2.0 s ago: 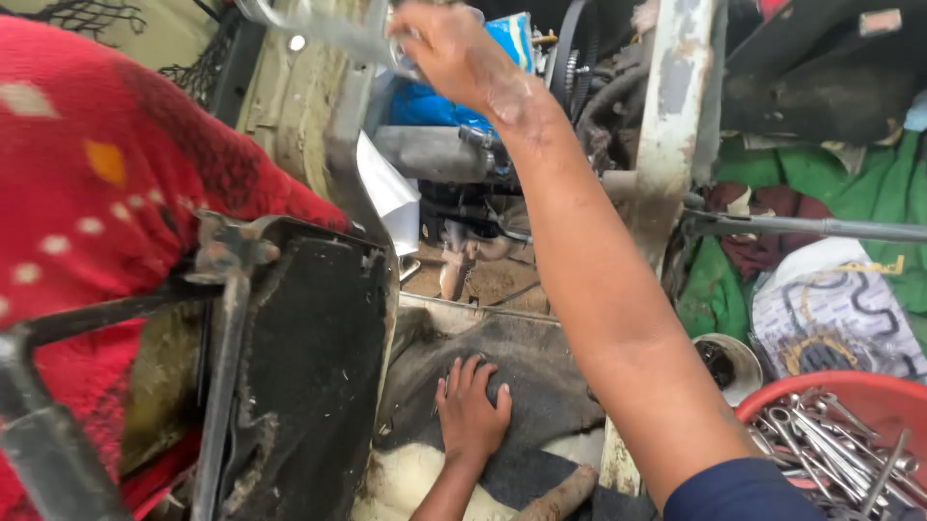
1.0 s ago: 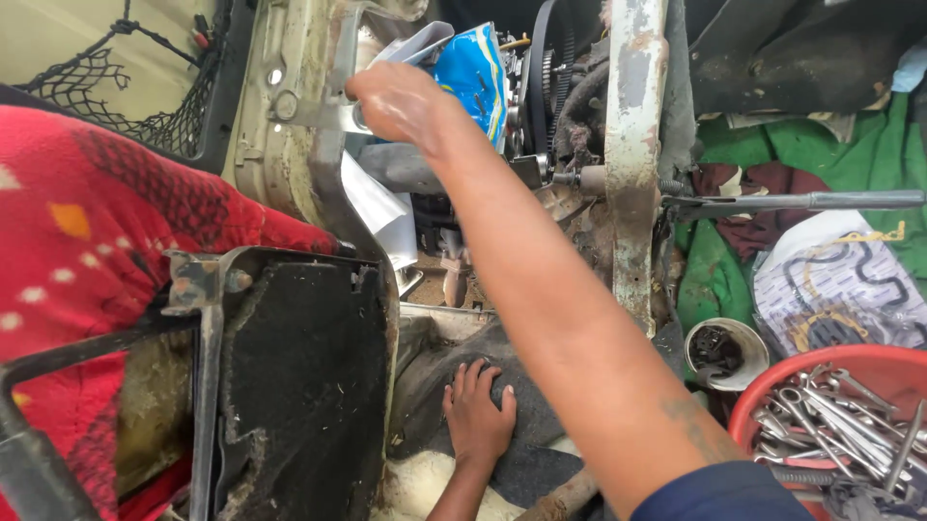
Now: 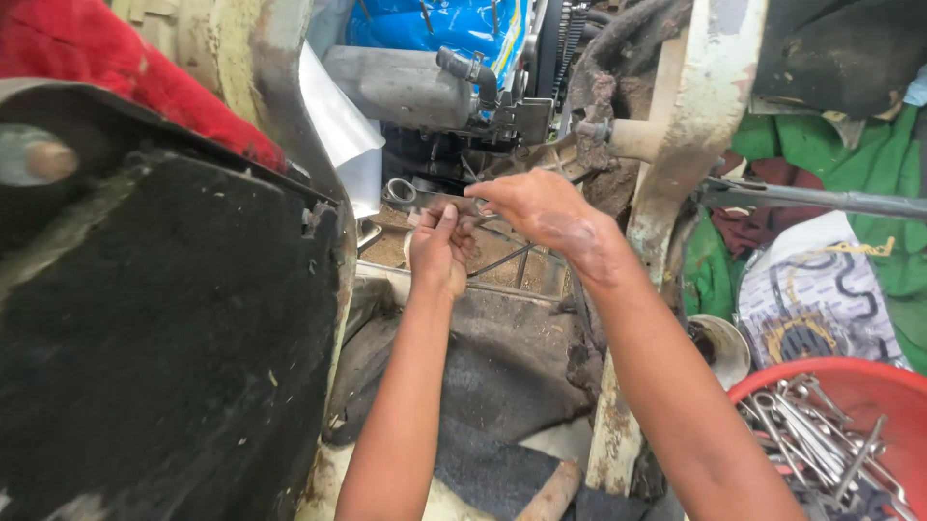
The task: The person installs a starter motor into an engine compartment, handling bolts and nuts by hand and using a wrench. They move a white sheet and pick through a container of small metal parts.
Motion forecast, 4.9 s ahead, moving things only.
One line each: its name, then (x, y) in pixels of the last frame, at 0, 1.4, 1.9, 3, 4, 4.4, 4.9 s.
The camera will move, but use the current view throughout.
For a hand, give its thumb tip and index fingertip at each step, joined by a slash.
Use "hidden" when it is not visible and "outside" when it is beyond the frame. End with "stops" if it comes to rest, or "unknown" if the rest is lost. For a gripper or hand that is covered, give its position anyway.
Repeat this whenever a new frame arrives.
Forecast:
metal exhaust gasket with round holes: (439, 201) (430, 155) (440, 150) (434, 152) (366, 186) (413, 189) (421, 181)
left hand: (449, 206)/(449, 204) (434, 154)/(435, 149) (444, 152)/(442, 148) (443, 151)/(419, 145) (358, 189)/(374, 159) (415, 194)/(409, 166) (431, 181)/(428, 174)
right hand: (499, 204)/(472, 182) (483, 222)/(476, 217) (460, 311)/(461, 306) (466, 317)/(449, 312) (425, 247)/(435, 239) (443, 179)/(438, 174) (460, 182)/(464, 175)

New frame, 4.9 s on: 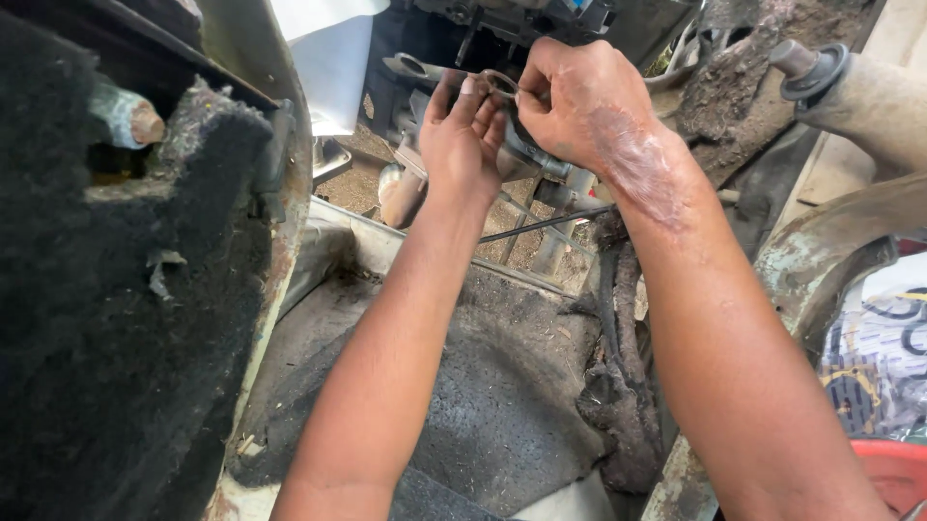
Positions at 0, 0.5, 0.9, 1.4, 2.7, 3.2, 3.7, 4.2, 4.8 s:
metal exhaust gasket with round holes: (455, 78) (464, 47) (460, 50) (474, 48) (482, 20) (484, 20) (487, 21) stops
left hand: (467, 83)/(461, 71) (468, 67)/(454, 50) (472, 70)/(461, 51) (486, 68)/(472, 43) (511, 23)/(435, 2) (514, 24)/outside (512, 34)/outside (513, 31)/(425, 8) (512, 27)/(442, 10)
right hand: (527, 96)/(536, 84) (501, 129)/(509, 65) (499, 137)/(510, 69) (496, 136)/(507, 68) (475, 139)/(505, 131) (458, 169)/(471, 152) (455, 178)/(468, 173) stops

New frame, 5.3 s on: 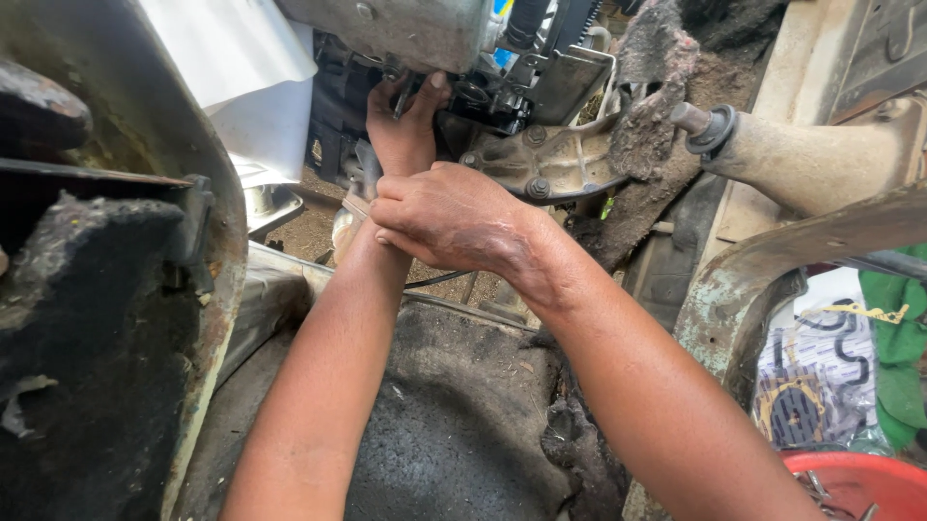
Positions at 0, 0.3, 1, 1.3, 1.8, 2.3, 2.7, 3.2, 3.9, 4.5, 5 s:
left hand: (435, 75)/(406, 71) (439, 77)/(380, 68) (459, 87)/(365, 46) (459, 86)/(367, 45) (452, 83)/(366, 43) (436, 83)/(356, 54) (416, 71)/(415, 78) (401, 70)/(418, 75) (394, 69)/(416, 80) (392, 69)/(402, 67) (397, 77)/(411, 82)
right hand: (388, 239)/(401, 224) (394, 232)/(404, 220) (388, 233)/(400, 224) (387, 233)/(399, 223) (391, 235)/(398, 225) (392, 239)/(403, 226) (377, 236)/(390, 221) (380, 235)/(383, 215) (384, 237)/(376, 218) (391, 240)/(364, 215) (399, 240)/(353, 210)

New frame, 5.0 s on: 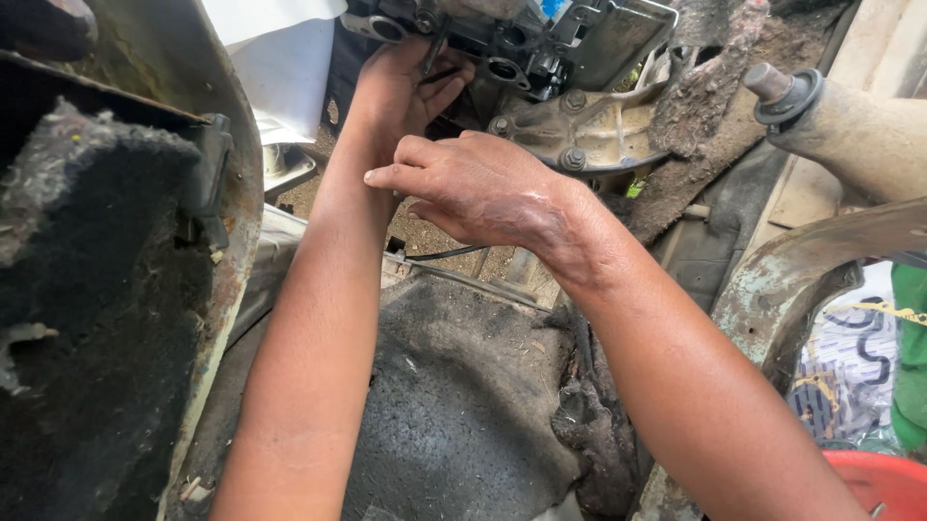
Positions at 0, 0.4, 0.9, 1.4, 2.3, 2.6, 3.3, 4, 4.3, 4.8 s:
metal exhaust gasket with round holes: (446, 48) (382, 27) (372, 51) (387, 98) (441, 40) (442, 39) (443, 34) (445, 30) stops
left hand: (424, 34)/(439, 40) (385, 31)/(380, 37) (369, 47)/(390, 33) (383, 116)/(387, 102) (471, 43)/(442, 22) (473, 38)/(437, 24) (473, 38)/(422, 21) (476, 39)/(388, 18) stops
right hand: (420, 213)/(374, 177) (418, 218)/(396, 187) (424, 221)/(398, 184) (444, 253)/(432, 236) (454, 266)/(435, 249) (457, 261)/(438, 250) (460, 261)/(446, 245) (460, 261)/(445, 244) (457, 261)/(440, 243) (458, 261)/(433, 244)

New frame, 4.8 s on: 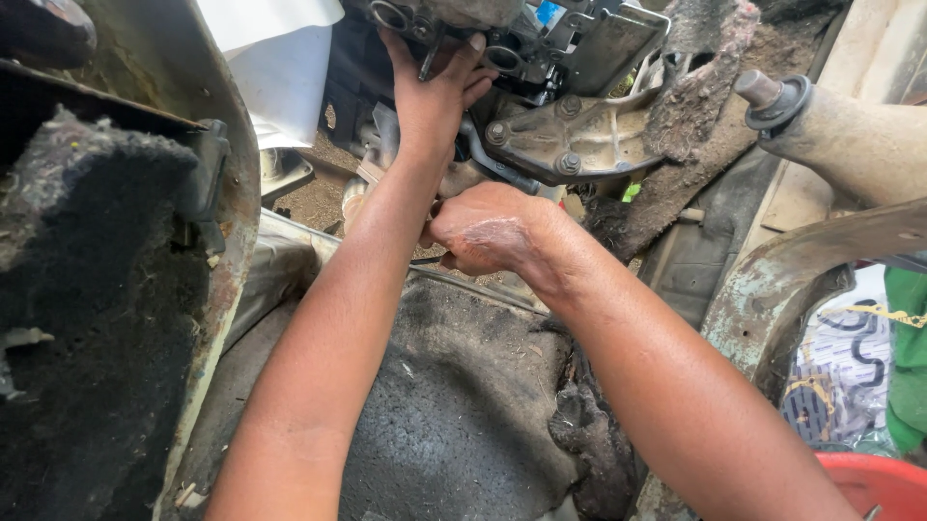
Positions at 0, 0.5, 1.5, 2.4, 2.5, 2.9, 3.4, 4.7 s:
rusty exhaust manifold with pipe: (375, 165) (375, 165) (375, 165) (390, 170) (390, 171) (391, 165) (390, 161) (363, 102)
left hand: (471, 45)/(383, 22) (482, 66)/(384, 20) (507, 63)/(402, 6) (406, 221)/(380, 194) (403, 218)/(375, 192) (394, 220)/(376, 197) (390, 215)/(377, 194) (363, 156)/(347, 141)
right hand: (455, 266)/(430, 249) (455, 269)/(436, 254) (462, 270)/(444, 247) (455, 262)/(442, 236) (452, 257)/(438, 235) (460, 245)/(451, 219) (456, 238)/(455, 218) (362, 212)/(382, 157)

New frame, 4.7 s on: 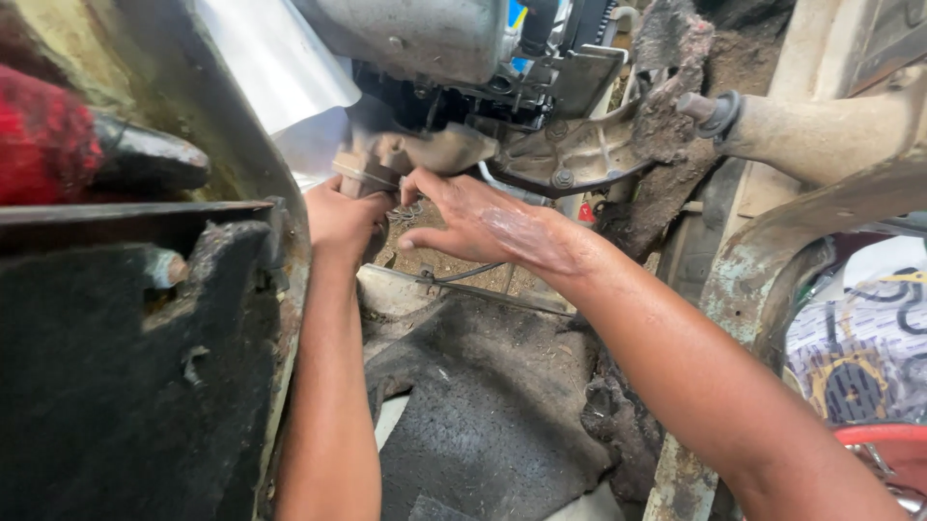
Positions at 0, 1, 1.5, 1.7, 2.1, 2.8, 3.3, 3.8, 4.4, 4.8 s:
rusty exhaust manifold with pipe: (385, 156) (394, 153) (400, 153) (401, 145) (399, 141) (408, 139) (409, 137) (406, 137) (409, 128) (408, 127)
left hand: (392, 197)/(378, 185) (398, 187)/(381, 180) (404, 186)/(386, 183) (407, 182)/(389, 178) (403, 171)/(394, 171) (412, 167)/(397, 170) (410, 220)/(371, 179) (399, 195)/(386, 204) (400, 189)/(383, 192) (402, 188)/(381, 188)
right hand: (394, 247)/(405, 199) (406, 243)/(421, 192) (413, 254)/(419, 208) (410, 241)/(418, 189) (428, 153)/(419, 144) (431, 148)/(407, 147) (430, 147)/(390, 144) (437, 147)/(397, 138) (439, 145)/(391, 134) (443, 137)/(385, 134)

